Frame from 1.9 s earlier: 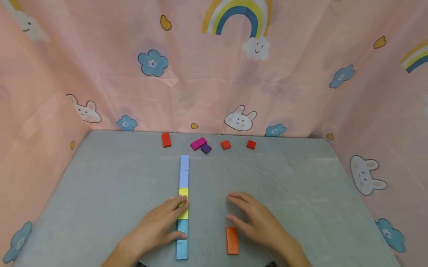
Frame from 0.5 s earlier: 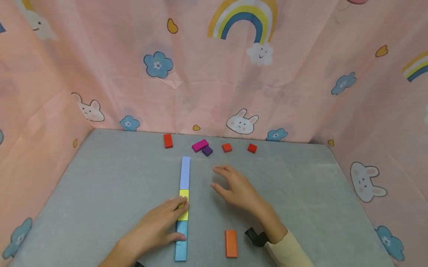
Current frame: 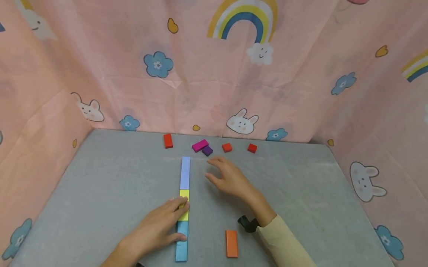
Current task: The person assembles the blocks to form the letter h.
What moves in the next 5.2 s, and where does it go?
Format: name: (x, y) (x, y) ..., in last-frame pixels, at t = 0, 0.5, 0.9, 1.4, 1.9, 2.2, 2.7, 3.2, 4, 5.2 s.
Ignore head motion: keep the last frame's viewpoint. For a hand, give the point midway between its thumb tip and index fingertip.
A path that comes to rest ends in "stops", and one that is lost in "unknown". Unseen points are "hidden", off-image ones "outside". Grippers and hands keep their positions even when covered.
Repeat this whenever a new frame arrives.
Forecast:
magenta rectangular block: (200, 145) (200, 145) (200, 145) (198, 145) (199, 146) (199, 146) (200, 147) (202, 155) (216, 185) (228, 212)
right hand: (213, 168) (207, 158) (204, 151) (200, 146) (200, 146) (201, 146) (204, 146) (205, 155) (218, 185) (231, 211)

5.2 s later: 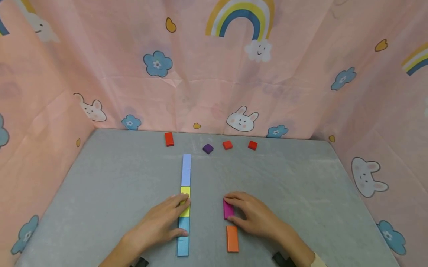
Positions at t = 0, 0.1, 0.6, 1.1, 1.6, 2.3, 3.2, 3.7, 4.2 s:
right hand: (232, 208) (232, 208) (233, 213) (234, 217) (234, 229) (233, 235) (233, 234) (233, 229) (235, 229)

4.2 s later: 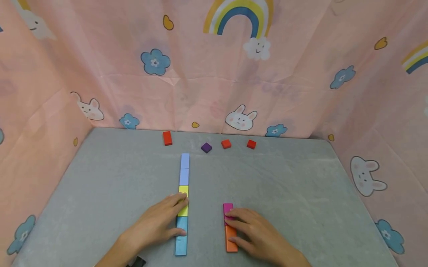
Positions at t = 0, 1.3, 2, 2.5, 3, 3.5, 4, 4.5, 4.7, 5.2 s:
small purple block: (207, 148) (207, 148) (207, 148) (207, 148) (207, 148) (208, 152) (209, 156) (213, 162) (214, 167) (217, 182)
right hand: (233, 228) (227, 192) (220, 169) (215, 160) (210, 154) (208, 150) (214, 155) (217, 161) (219, 167) (222, 181)

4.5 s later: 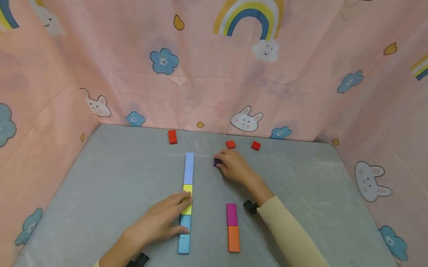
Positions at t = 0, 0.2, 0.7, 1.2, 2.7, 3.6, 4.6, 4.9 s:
small purple block: (217, 162) (219, 167) (222, 182) (226, 192) (231, 199) stops
right hand: (221, 161) (224, 167) (227, 182) (231, 191) (236, 201) (238, 207) (236, 224) (235, 224)

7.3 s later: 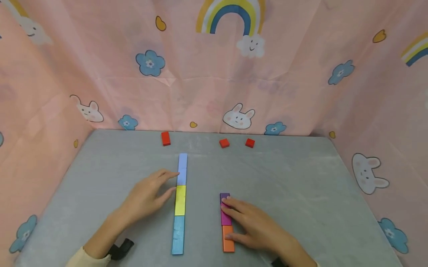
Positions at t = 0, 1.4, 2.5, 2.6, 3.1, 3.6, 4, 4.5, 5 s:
red rectangular block: (166, 139) (166, 139) (168, 137) (168, 137) (167, 139) (172, 145) (184, 159) (194, 173) (196, 179)
left hand: (183, 182) (175, 140) (173, 138) (174, 137) (172, 141) (182, 145) (195, 159) (205, 173) (208, 178)

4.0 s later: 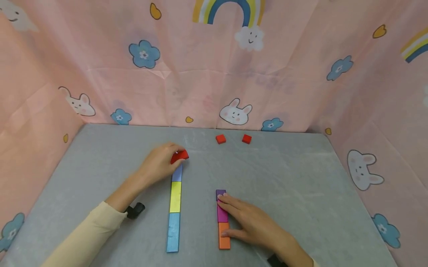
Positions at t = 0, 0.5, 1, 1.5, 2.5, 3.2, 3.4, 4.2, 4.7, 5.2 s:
red rectangular block: (179, 156) (190, 170) (192, 176) (194, 181) stops
left hand: (191, 156) (201, 170) (204, 175) (204, 181) stops

